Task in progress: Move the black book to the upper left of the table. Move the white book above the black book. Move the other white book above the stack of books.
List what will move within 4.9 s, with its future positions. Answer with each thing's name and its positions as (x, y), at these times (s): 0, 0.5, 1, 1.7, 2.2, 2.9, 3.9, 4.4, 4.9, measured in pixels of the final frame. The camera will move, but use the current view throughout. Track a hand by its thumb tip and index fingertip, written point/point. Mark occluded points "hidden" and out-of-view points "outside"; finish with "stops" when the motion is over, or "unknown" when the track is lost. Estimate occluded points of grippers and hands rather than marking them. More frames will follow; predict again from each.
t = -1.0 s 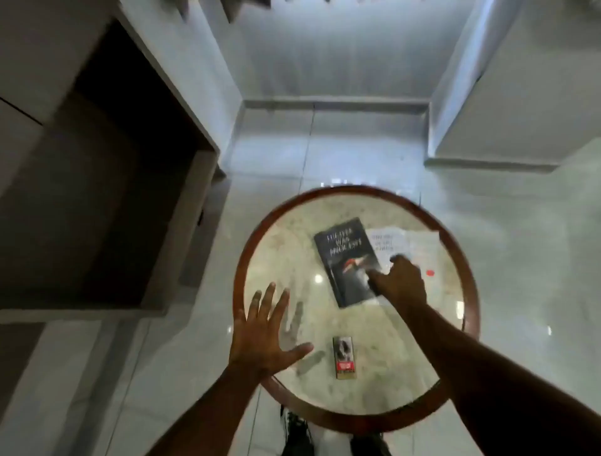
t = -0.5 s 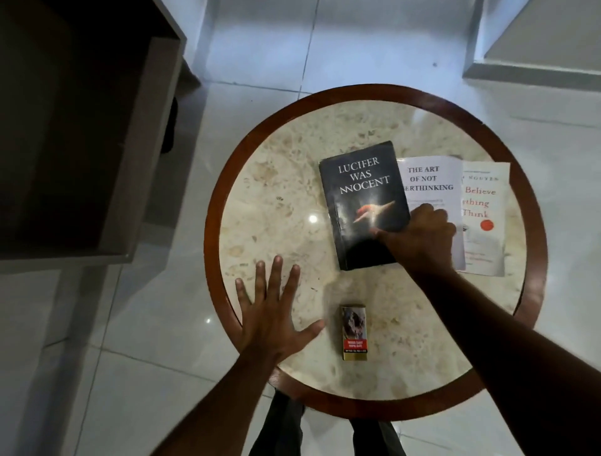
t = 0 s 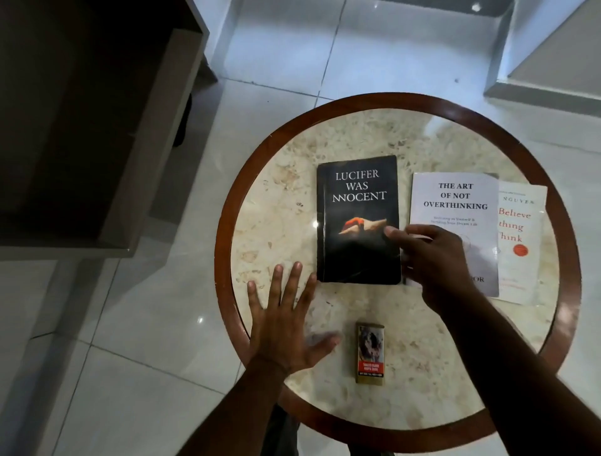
black book 'Lucifer Was Innocent': (358, 220) (332, 182) (325, 185) (325, 185) hidden hidden hidden hidden hidden
white book 'The Art of Not Overthinking': (455, 233) (455, 233) (455, 233) (448, 231) (323, 178) (323, 186) (323, 186) (323, 186) hidden
white book 'Don't Believe Everything You Think': (516, 242) (516, 242) (516, 242) (516, 242) (516, 242) (516, 242) (468, 238) (453, 188) (326, 181)
right hand: (385, 236)/(395, 234) (354, 196)/(364, 196) (380, 199)/(392, 197) (469, 253)/(477, 247) (348, 199)/(361, 183) (467, 217)/(484, 218) (510, 253)/(519, 249) (478, 198)/(486, 190) (353, 179)/(357, 179)

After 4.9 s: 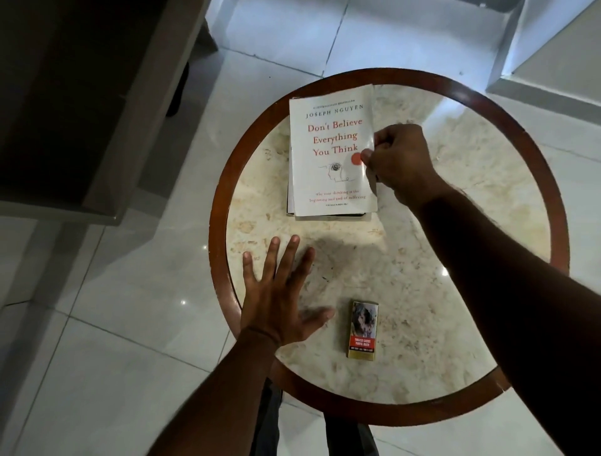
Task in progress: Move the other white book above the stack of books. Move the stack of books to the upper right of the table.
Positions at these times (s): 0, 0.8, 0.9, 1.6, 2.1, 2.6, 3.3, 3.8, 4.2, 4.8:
black book 'Lucifer Was Innocent': hidden hidden hidden hidden (346, 47) (368, 64) (481, 75) (524, 146) (518, 151) (514, 151)
white book 'Don't Believe Everything You Think': (333, 151) (326, 155) (326, 155) (329, 155) (339, 134) (352, 148) (448, 167) (510, 211) stops
left hand: (331, 307)/(308, 246) (329, 307)/(307, 245) (329, 308)/(307, 246) (306, 144)/(290, 149) (298, 156)/(297, 132) (311, 155)/(307, 119) (400, 180)/(400, 154) (467, 215)/(456, 209) (467, 216)/(454, 210) (470, 210)/(450, 206)
right hand: (360, 152)/(364, 153) (394, 188)/(405, 181) (397, 226)/(407, 224) (355, 154)/(371, 156) (376, 145)/(380, 129) (387, 157)/(394, 128) (483, 171)/(484, 157) (530, 207)/(543, 211) (527, 208)/(534, 208) (527, 204)/(539, 208)

